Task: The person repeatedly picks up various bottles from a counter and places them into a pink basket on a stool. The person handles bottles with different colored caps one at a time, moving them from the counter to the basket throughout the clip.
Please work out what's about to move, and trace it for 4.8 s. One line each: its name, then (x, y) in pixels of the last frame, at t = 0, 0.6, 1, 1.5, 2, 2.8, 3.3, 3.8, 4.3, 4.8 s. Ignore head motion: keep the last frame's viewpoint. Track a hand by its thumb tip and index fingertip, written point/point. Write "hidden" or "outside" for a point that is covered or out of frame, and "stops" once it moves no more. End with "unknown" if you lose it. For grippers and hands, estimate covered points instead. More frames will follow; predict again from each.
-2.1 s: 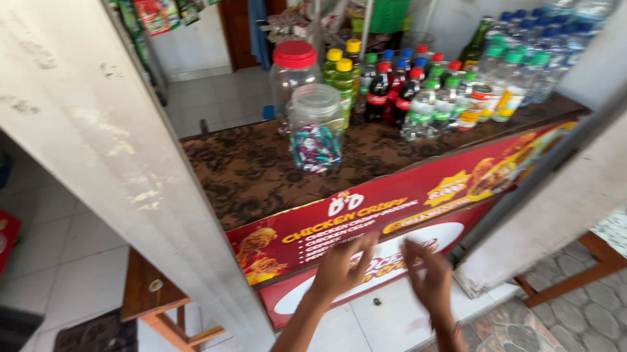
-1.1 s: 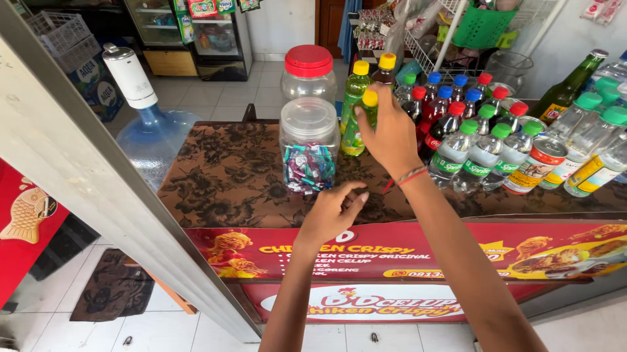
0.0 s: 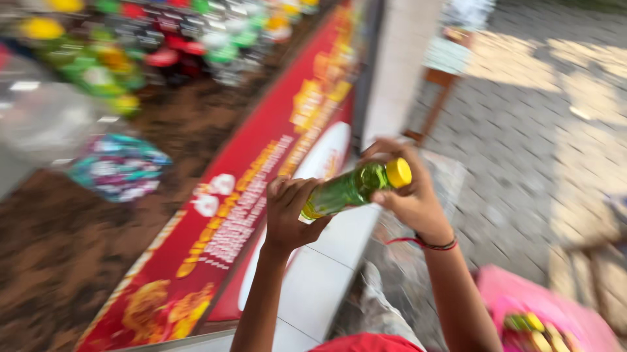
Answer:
green drink bottle with yellow cap: (353, 189) (505, 347) outside outside (526, 349) (532, 350) stops
left hand: (339, 211)/(319, 181) outside/(495, 320) outside outside/(530, 343) outside/(529, 341) outside (422, 344)/(419, 350) (344, 297)/(341, 303) (274, 190)/(272, 183) (213, 126)/(192, 117)
right hand: (373, 194)/(371, 152) outside/(548, 342) outside outside/(562, 351) (532, 347)/(554, 347) outside outside/(476, 350) (366, 280)/(363, 271) (302, 176)/(299, 165) (82, 55)/(40, 10)

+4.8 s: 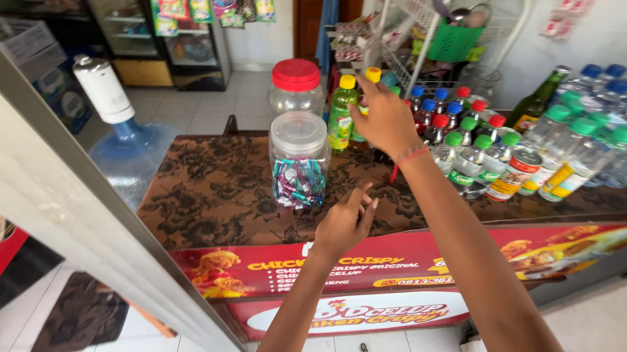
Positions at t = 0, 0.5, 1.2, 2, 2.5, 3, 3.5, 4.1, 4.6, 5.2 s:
green drink bottle with yellow cap: (341, 113) (342, 123) (380, 176) outside outside outside outside outside outside outside
left hand: (373, 204)/(367, 185) (370, 201)/(365, 195) (385, 211)/(355, 185) outside outside outside outside outside outside outside
right hand: (350, 106)/(356, 73) (341, 107)/(351, 87) (384, 175)/(398, 161) outside outside outside outside outside outside outside

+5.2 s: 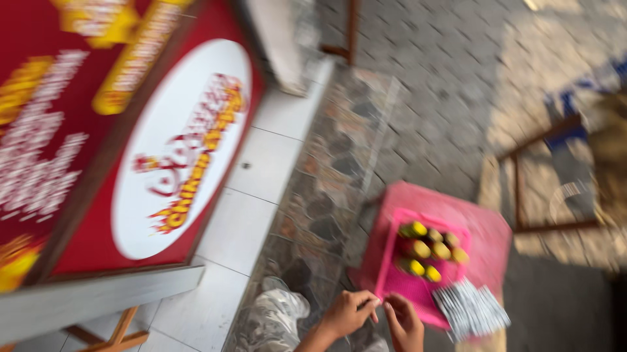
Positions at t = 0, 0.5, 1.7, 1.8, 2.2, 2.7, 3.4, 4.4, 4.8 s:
brown tea bottle with yellow cap: hidden hidden hidden hidden outside hidden outside outside (492, 293)
left hand: (378, 303)/(377, 306) (242, 272)/(233, 282) outside outside outside outside (110, 177)/(71, 138) outside/(423, 329) (465, 325)/(455, 292)
right hand: (386, 305)/(391, 292) (264, 243)/(265, 239) outside outside outside outside outside outside (478, 295)/(499, 286)

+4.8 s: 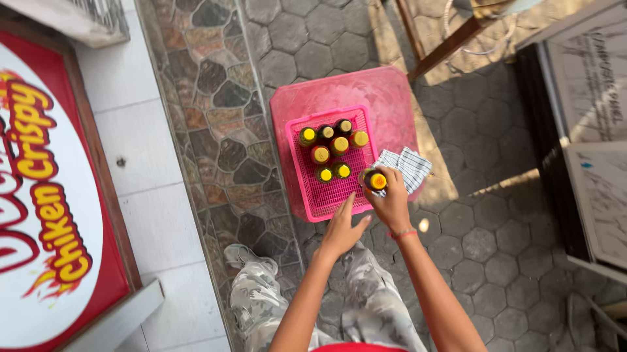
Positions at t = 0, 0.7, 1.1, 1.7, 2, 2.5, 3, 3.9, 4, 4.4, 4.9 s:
brown tea bottle with yellow cap: (373, 180) (360, 153) (364, 146) stops
left hand: (369, 218)/(352, 192) (375, 179)/(356, 165) (378, 180)/(358, 167) (303, 245)/(303, 251) (188, 291)/(186, 280) outside unknown
right hand: (365, 187)/(377, 168) (362, 166)/(364, 144) (360, 170)/(369, 148) (331, 227)/(328, 216) (216, 264)/(215, 254) outside unknown

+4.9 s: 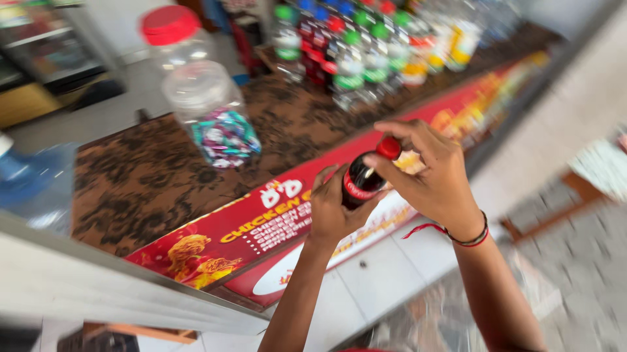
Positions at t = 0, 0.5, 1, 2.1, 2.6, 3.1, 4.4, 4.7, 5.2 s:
Coca-Cola bottle with red cap: (365, 178) outside outside outside outside outside stops
clear candy jar with translucent lid: (212, 115) (212, 115) hidden hidden hidden hidden (226, 115) (224, 122) (156, 164)
clear jar with red lid: (179, 49) hidden hidden hidden hidden hidden (186, 52) (183, 57) (97, 98)
left hand: (381, 194)/(353, 166) outside/(441, 349) outside outside outside outside (173, 95)/(167, 83) (169, 108)/(167, 96) (82, 164)/(84, 140)
right hand: (371, 165)/(380, 129) outside outside outside outside outside (267, 57)/(252, 59) (248, 78)/(220, 88) (180, 111)/(168, 119)

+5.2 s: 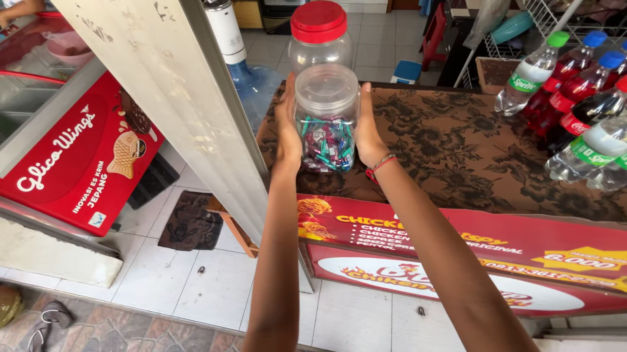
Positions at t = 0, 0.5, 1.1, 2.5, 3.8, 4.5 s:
clear Sprite bottle with green cap: (528, 75) (528, 75) (511, 84) outside outside outside
left hand: (283, 96)/(290, 74) (348, 178)/(324, 137) (502, 229)/(492, 191) outside outside outside
right hand: (370, 87)/(351, 84) (440, 79)/(460, 60) (514, 59)/(535, 35) outside outside outside

